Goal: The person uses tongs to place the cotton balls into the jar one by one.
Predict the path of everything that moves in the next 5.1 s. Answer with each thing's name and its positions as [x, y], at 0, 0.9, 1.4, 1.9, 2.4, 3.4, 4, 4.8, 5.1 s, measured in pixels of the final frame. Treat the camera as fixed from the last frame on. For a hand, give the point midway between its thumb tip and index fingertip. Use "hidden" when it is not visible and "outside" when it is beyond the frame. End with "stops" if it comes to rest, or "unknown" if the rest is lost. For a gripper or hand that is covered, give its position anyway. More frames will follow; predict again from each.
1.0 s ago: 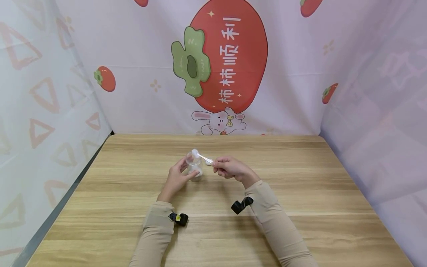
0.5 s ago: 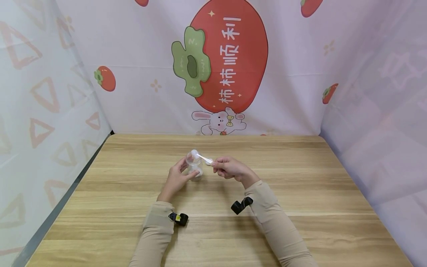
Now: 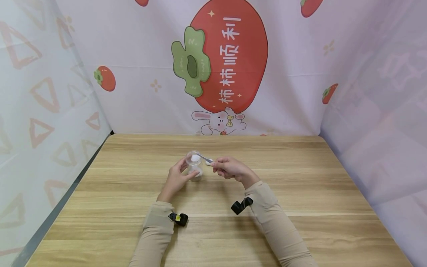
metal tweezers: [209, 160] [215, 165] [217, 165] [220, 164] [222, 165] [222, 170] stops
white cotton ball: [195, 158] [196, 168] [196, 168] [196, 168] [196, 168] hidden hidden hidden hidden
right hand: [213, 169] [219, 174] stops

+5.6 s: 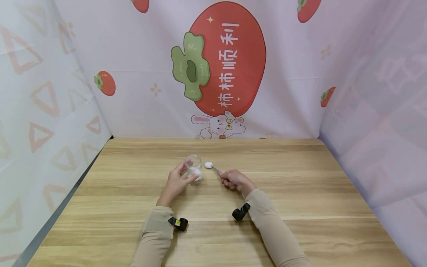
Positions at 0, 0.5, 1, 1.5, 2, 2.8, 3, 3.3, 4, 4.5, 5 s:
metal tweezers: [219, 173] [220, 173] [222, 173] [222, 171] [224, 168] [223, 165] [222, 163] [221, 163] [217, 164] [214, 165] [211, 166]
white cotton ball: [208, 165] [209, 164] [210, 163] [211, 162] [212, 158] [210, 153] [208, 153] [207, 152] [202, 153] [199, 155] [196, 156]

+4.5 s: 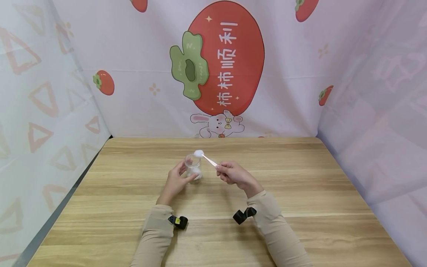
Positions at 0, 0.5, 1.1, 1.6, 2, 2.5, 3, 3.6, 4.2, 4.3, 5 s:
metal tweezers: [213, 164] [211, 165] [209, 167] [208, 167] [208, 166] [209, 166] [212, 166] [221, 167] [230, 171] [231, 171] [235, 173]
white cotton ball: [198, 154] [195, 155] [194, 157] [193, 159] [195, 170] hidden hidden hidden hidden hidden hidden
right hand: [217, 173] [214, 174] [212, 175] [212, 175] [212, 175] [212, 176] [215, 176] [221, 175] [226, 174] [227, 174] [232, 179]

